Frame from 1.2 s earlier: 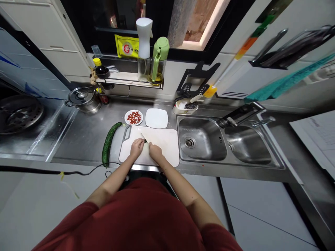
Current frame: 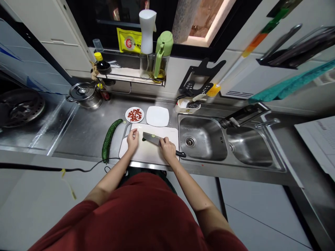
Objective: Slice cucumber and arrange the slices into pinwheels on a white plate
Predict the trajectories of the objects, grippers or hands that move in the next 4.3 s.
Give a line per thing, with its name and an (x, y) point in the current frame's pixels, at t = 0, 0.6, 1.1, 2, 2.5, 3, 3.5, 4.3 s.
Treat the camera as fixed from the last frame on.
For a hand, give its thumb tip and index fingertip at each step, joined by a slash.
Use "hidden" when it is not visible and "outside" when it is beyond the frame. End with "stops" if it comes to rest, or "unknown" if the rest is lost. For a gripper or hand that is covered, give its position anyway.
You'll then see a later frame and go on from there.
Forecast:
kitchen knife with black handle: (159, 142) (160, 144) (165, 144) (164, 144) (159, 141) (152, 142) (149, 143) (148, 143)
thin cucumber slice: (153, 136) (151, 138) (136, 127) stops
left hand: (137, 133)/(137, 129) (152, 138)/(152, 136) (136, 128)/(135, 126) (134, 127)/(134, 126) (139, 139)/(140, 137) (144, 141)/(145, 138) stops
right hand: (163, 144)/(161, 141) (162, 145)/(160, 141) (167, 148)/(167, 142) (166, 147)/(166, 143) (160, 144)/(159, 145) (154, 145)/(154, 144) (154, 147)/(153, 146) (152, 148)/(150, 147)

